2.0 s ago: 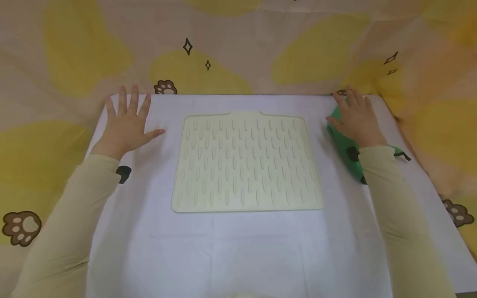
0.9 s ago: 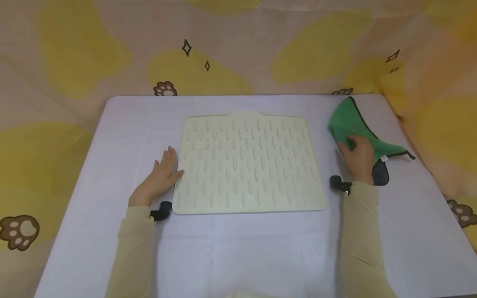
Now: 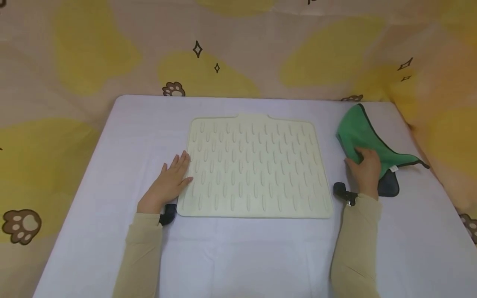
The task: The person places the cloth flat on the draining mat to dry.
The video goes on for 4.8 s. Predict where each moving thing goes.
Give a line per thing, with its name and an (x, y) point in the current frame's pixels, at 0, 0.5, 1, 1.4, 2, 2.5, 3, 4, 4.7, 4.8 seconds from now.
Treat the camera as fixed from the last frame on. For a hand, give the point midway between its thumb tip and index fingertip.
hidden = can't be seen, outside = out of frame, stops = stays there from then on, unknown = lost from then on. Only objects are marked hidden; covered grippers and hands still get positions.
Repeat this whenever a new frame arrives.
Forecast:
green cloth with black trim: (370, 147) (370, 147) (369, 147) (358, 146) (344, 146) (339, 144) (329, 149) (303, 150) (290, 155) (287, 155)
right hand: (350, 154) (357, 155) (358, 150) (359, 146) (355, 138) (351, 133) (341, 130) (315, 134) (304, 135) (300, 137)

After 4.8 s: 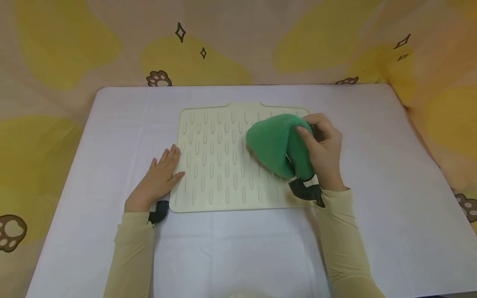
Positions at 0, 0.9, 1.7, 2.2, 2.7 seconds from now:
green cloth with black trim: (281, 144) (263, 157) (265, 158) (266, 158) (261, 160)
right hand: (295, 124) (258, 162) (290, 142) (283, 142) (278, 144)

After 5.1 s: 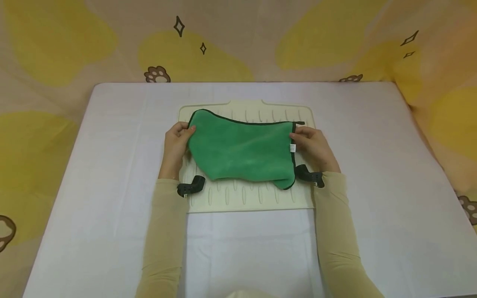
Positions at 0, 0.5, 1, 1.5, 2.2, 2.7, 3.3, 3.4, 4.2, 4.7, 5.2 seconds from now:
green cloth with black trim: (243, 149) (244, 148) (246, 138) stops
left hand: (191, 127) (190, 126) (190, 120) (188, 125) (191, 129) (193, 140) (191, 135) (189, 135) (188, 139) (189, 152) (188, 148)
right hand: (288, 136) (291, 138) (293, 122) (294, 139) (299, 139) (298, 155) (300, 159) (302, 158) (304, 156) (297, 163) (304, 158)

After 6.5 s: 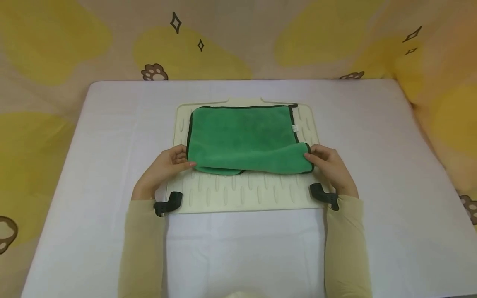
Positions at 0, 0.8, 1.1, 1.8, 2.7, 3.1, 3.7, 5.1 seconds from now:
green cloth with black trim: (247, 139) (247, 141) (248, 145) (248, 147) (248, 149) (248, 150) (248, 151) (247, 153)
left hand: (190, 162) (190, 165) (192, 166) (193, 176) (196, 181) (193, 185) stops
right hand: (303, 156) (303, 171) (308, 171) (311, 173) (312, 173) (312, 173) (311, 174) (309, 181)

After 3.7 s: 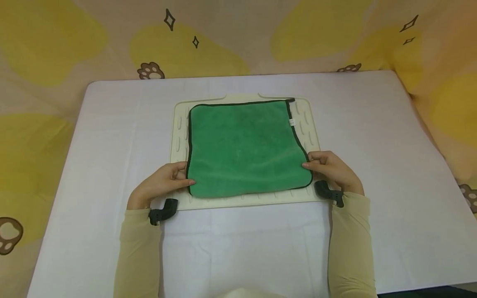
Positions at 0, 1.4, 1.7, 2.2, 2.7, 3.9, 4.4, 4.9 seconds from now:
left hand: (191, 181) (191, 185) (190, 183) (193, 177) (192, 173) (187, 119) (188, 126) (188, 162)
right hand: (308, 168) (307, 175) (310, 175) (303, 171) (299, 162) (287, 111) (289, 115) (292, 144)

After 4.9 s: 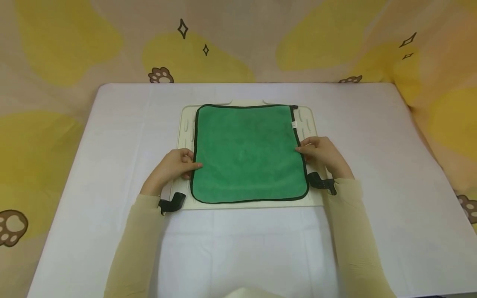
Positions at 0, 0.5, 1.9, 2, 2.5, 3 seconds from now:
left hand: (195, 164) (199, 181) (194, 187) (194, 188) (194, 190) (192, 193)
right hand: (295, 149) (299, 174) (302, 185) stops

